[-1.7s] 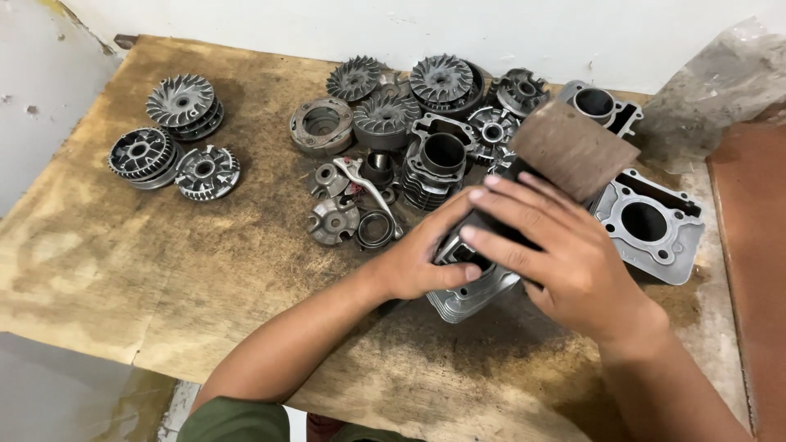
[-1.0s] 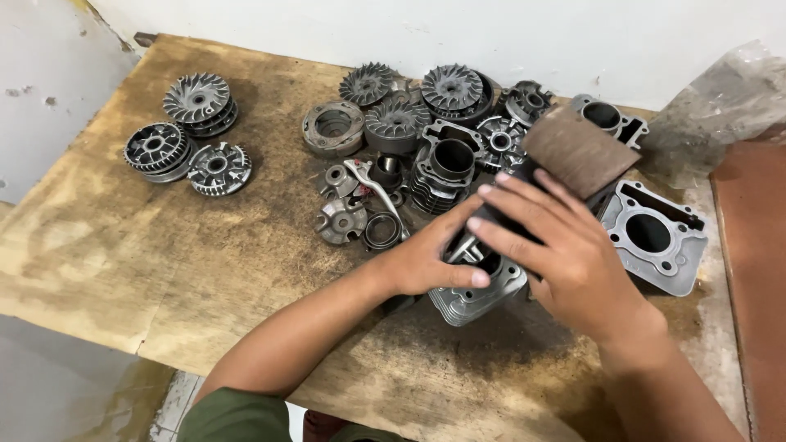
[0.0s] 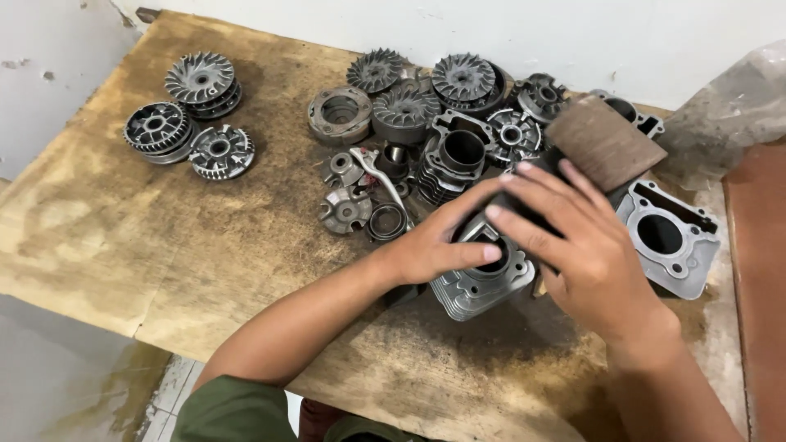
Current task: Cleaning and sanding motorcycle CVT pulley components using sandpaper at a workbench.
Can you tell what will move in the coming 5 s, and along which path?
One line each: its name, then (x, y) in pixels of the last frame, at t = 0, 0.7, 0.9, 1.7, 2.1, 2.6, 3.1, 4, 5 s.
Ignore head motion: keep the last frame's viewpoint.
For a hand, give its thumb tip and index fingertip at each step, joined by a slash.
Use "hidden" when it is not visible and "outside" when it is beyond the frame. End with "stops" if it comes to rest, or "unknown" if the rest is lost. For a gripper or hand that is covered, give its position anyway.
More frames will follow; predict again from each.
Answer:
round finned metal CVT pulley: (478, 230) (495, 221) (490, 230) (479, 199) (489, 221) (488, 223) (488, 203) (482, 229) (477, 235)
curled brown sandpaper sheet: (589, 160) (609, 154) (593, 157) (630, 155) (607, 155) (623, 153) (621, 164) (634, 160) (675, 219)
left hand: (495, 257)/(512, 178) (500, 253)/(524, 176) (501, 253)/(526, 189) (462, 186)/(480, 204) (501, 259)/(524, 190) (490, 264)/(516, 178) (497, 239)/(512, 168) (488, 273)/(514, 180) (497, 276)/(498, 204)
right hand: (528, 225)/(491, 209) (548, 211)/(510, 192) (535, 226)/(502, 208) (581, 213)/(542, 166) (540, 220)/(509, 184) (561, 206)/(529, 174) (575, 216)/(539, 158) (556, 230)/(538, 189) (538, 278)/(526, 245)

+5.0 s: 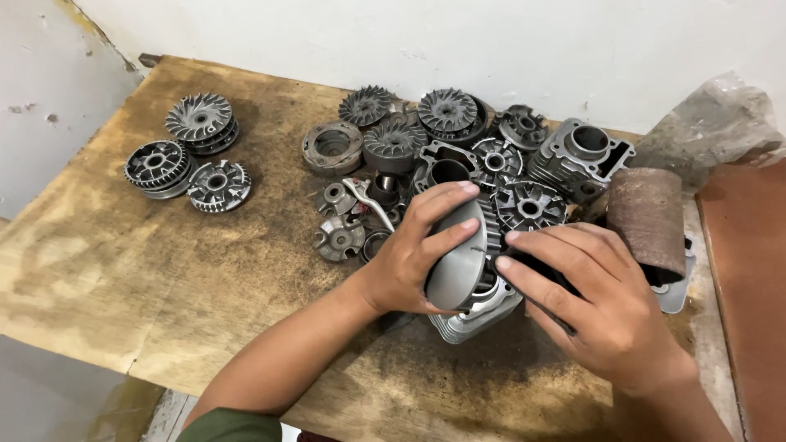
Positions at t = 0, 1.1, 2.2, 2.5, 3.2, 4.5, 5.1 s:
round finned metal CVT pulley: (462, 255) (462, 273) (462, 277) (462, 254) (463, 250) stops
curled brown sandpaper sheet: (636, 233) (645, 252) (581, 286) (629, 256) (613, 249) (664, 247) (662, 250)
left hand: (484, 294)/(478, 225) (471, 304)/(486, 255) (470, 307)/(494, 253) (462, 289)/(502, 222) (459, 282)/(503, 228) (431, 260)/(474, 229) (447, 268)/(487, 217)
right hand: (520, 294)/(505, 262) (539, 308)/(512, 267) (542, 301)/(526, 293) (559, 279)/(542, 232) (558, 284)/(527, 243) (569, 278)/(547, 239) (556, 282)/(536, 245)

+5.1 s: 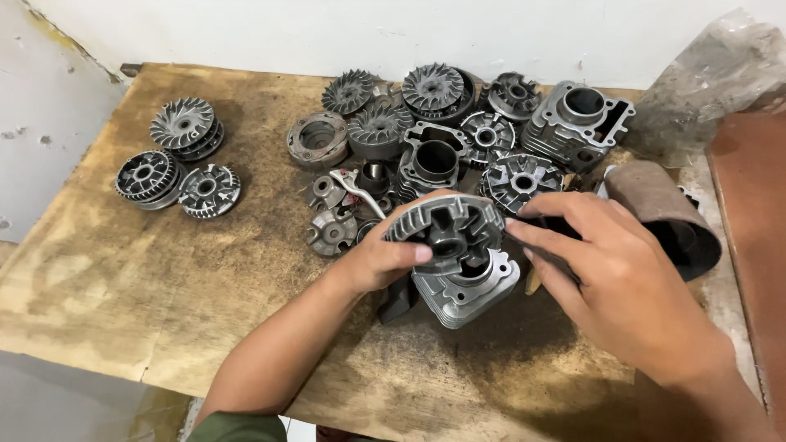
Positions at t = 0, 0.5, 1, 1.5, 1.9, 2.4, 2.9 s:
round finned metal CVT pulley: (445, 235) (425, 229) (439, 235) (440, 238) (425, 224) (437, 229) (432, 213)
curled brown sandpaper sheet: (645, 219) (630, 224) (642, 225) (622, 218) (615, 226) (612, 223) (596, 219)
left hand: (427, 258)/(467, 200) (393, 231)/(434, 221) (412, 255)/(454, 195) (421, 261)/(466, 210) (400, 235)/(443, 196) (420, 251)/(457, 200) (362, 180)/(444, 164)
right hand: (537, 263)/(512, 226) (539, 277)/(507, 240) (536, 269)/(513, 229) (546, 279)/(505, 244) (531, 265)/(505, 230) (527, 265)/(497, 232) (519, 272)/(494, 238)

